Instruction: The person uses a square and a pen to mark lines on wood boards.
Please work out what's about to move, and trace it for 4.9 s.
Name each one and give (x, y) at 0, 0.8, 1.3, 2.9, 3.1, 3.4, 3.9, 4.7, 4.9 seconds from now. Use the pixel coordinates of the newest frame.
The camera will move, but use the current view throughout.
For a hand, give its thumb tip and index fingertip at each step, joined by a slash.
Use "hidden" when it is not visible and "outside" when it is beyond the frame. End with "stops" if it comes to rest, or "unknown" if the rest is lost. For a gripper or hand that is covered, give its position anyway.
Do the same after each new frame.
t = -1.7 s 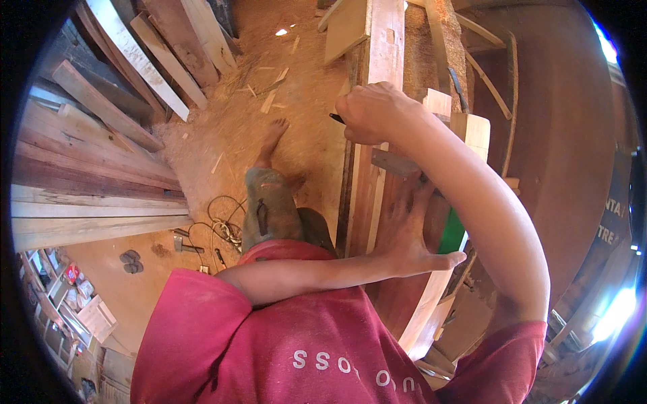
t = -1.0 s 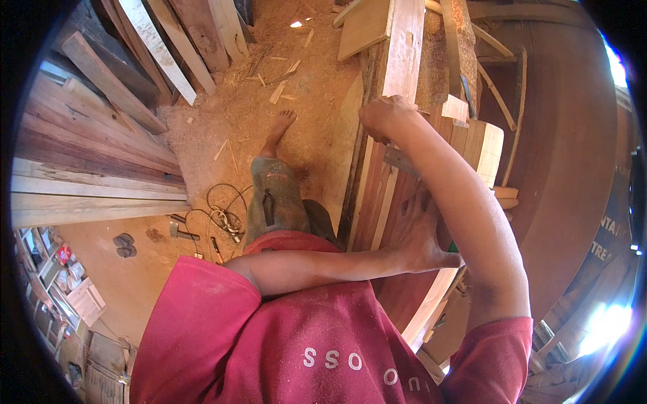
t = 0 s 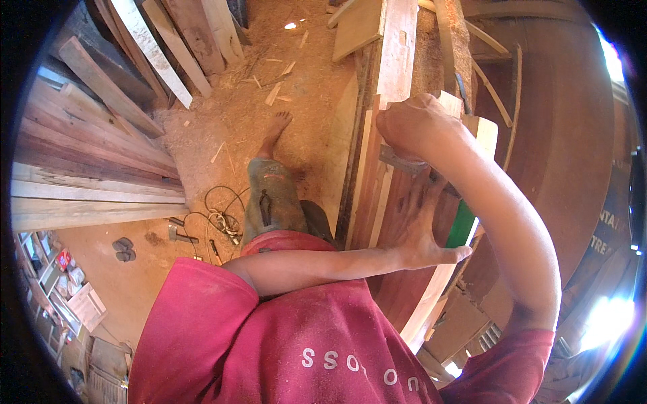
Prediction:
steel try square with green handle: (418, 169) (441, 174) (441, 173) (442, 169) (442, 170) (442, 168) (442, 169) (432, 166) (426, 163)
black pen: hidden (537, 164) (494, 234) (496, 230) (495, 230) (493, 231) (502, 226) hidden hidden
right hand: (405, 145)/(401, 140) (524, 171)/(529, 165) (467, 227)/(469, 214) (471, 217)/(472, 220) (470, 219)/(470, 219) (468, 220)/(469, 217) (482, 216)/(482, 208) (387, 120)/(383, 119) (385, 125)/(379, 124)

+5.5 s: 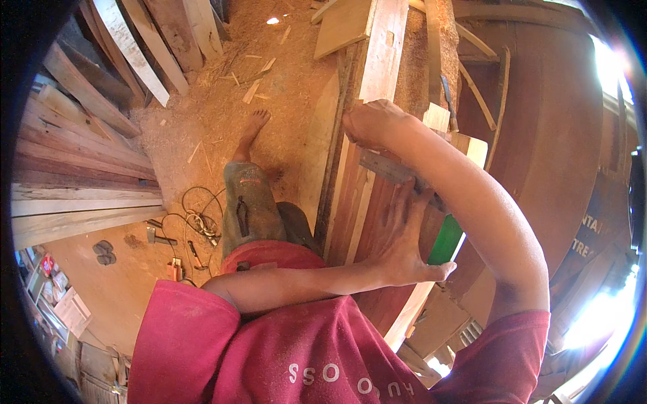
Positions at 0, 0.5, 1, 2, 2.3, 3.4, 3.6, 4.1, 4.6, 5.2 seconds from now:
steel try square with green handle: (406, 176) (406, 175) (417, 186) (427, 185) (428, 182) (435, 166) (434, 165) (434, 167) (431, 166) (408, 157)
black pen: hidden hidden hidden (482, 253) (482, 252) (488, 238) (488, 237) (487, 238) (512, 225) hidden
left hand: (447, 264)/(430, 183) (447, 263)/(431, 182) (445, 261)/(425, 184) (444, 267)/(427, 187) (446, 263)/(426, 182) (453, 251)/(432, 165) (453, 251)/(433, 165) (452, 251)/(432, 165) (452, 247)/(432, 166) (455, 247)/(433, 168)
right hand: (365, 136)/(363, 137) (367, 136)/(369, 136) (417, 165)/(419, 159) (451, 248)/(453, 233) (454, 241)/(455, 228) (463, 223)/(464, 212) (464, 222)/(465, 211) (463, 224)/(463, 216) (481, 213)/(481, 203) (360, 108)/(362, 105)

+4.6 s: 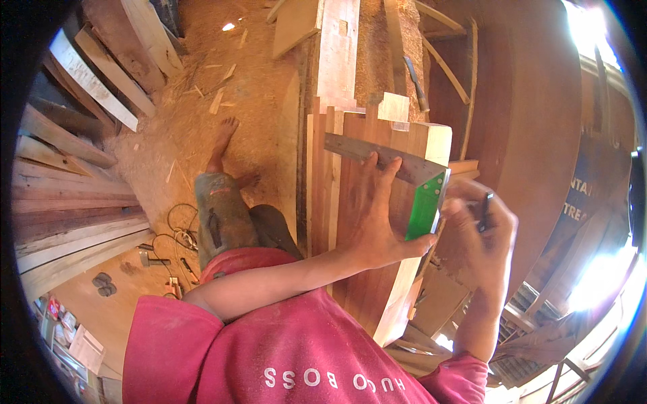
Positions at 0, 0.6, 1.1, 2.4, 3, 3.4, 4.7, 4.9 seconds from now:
steel try square with green handle: (392, 159) (367, 152) (352, 152) (376, 152) (399, 166) (361, 169) (213, 96) (227, 91)
black pen: (485, 212) hidden hidden hidden (579, 262) (480, 332) (181, 297) (199, 302)
left hand: (426, 238)/(392, 158) (428, 238)/(395, 159) (431, 239)/(396, 161) (429, 234)/(391, 155) (430, 237)/(408, 191) (368, 204)/(360, 156) (211, 133)/(205, 128) (224, 135)/(223, 128)
right hand: (448, 204)/(449, 192) (309, 111)/(311, 106) (318, 122)/(312, 120) (372, 130)/(385, 133) (587, 231)/(575, 242) (500, 334)/(485, 335) (174, 295)/(171, 296) (198, 298)/(195, 298)

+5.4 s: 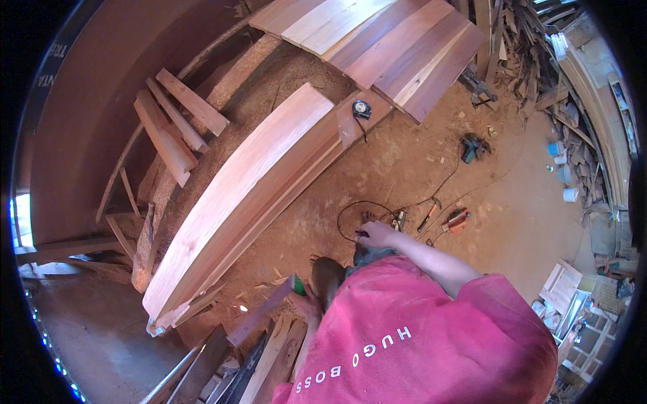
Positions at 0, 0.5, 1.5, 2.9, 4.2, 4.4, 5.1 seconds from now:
steel try square with green handle: (271, 303) (308, 260) (291, 285) (282, 290) (281, 143) (290, 137) (300, 131)
black pen: (362, 233) (352, 175) hidden (330, 202) (357, 164) (359, 175) (359, 153)
left hand: (305, 283)/(289, 284) (326, 231)/(321, 236) (306, 256)/(302, 260) (300, 268)/(290, 272) (307, 186)/(315, 167) (312, 183)/(321, 163) unknown
right hand: (356, 238)/(359, 233) (347, 179)/(343, 174) (363, 146)/(364, 135) (326, 206)/(323, 202) (347, 158)/(342, 159) (383, 165)/(359, 159) (352, 151)/(355, 148)

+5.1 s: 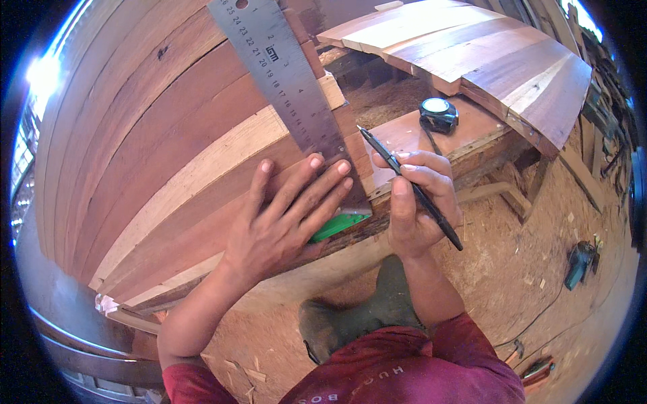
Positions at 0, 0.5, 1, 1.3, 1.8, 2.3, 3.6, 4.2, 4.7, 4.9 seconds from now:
steel try square with green handle: (293, 120) (308, 113) (307, 113) (307, 114) (307, 115) (306, 116) (274, 133) (292, 127) stops
black pen: (410, 187) (404, 183) (402, 182) (402, 185) (401, 184) (400, 192) (403, 206) (377, 205) stops
right hand: (391, 179)/(401, 168) (386, 174)/(396, 162) (382, 173)/(392, 161) (381, 174)/(391, 163) (379, 172)/(389, 163) (381, 183)/(388, 175) (384, 198)/(397, 184) (354, 194)/(367, 182) (350, 190)/(358, 180) (350, 189)/(358, 180)

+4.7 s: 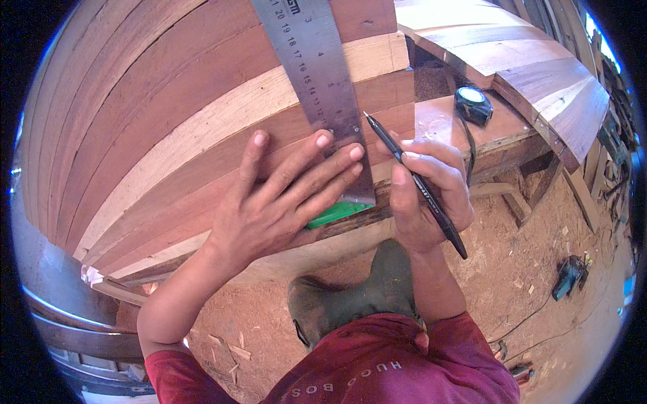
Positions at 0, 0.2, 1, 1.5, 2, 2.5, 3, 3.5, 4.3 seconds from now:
steel try square with green handle: (321, 89) (321, 89) (320, 88) (319, 88) (318, 87) (319, 85) (320, 86) (301, 94) (314, 89)
black pen: (417, 182) (417, 183) (418, 180) (415, 181) (412, 183) (419, 229) (456, 143) (466, 169) (410, 186)
right hand: (391, 165)/(405, 155) (391, 164)/(406, 154) (392, 162)/(406, 151) (389, 164)/(403, 151) (388, 168)/(401, 158) (395, 212)/(399, 205) (396, 104)/(402, 87) (444, 149)/(461, 139) (382, 168)/(396, 153)

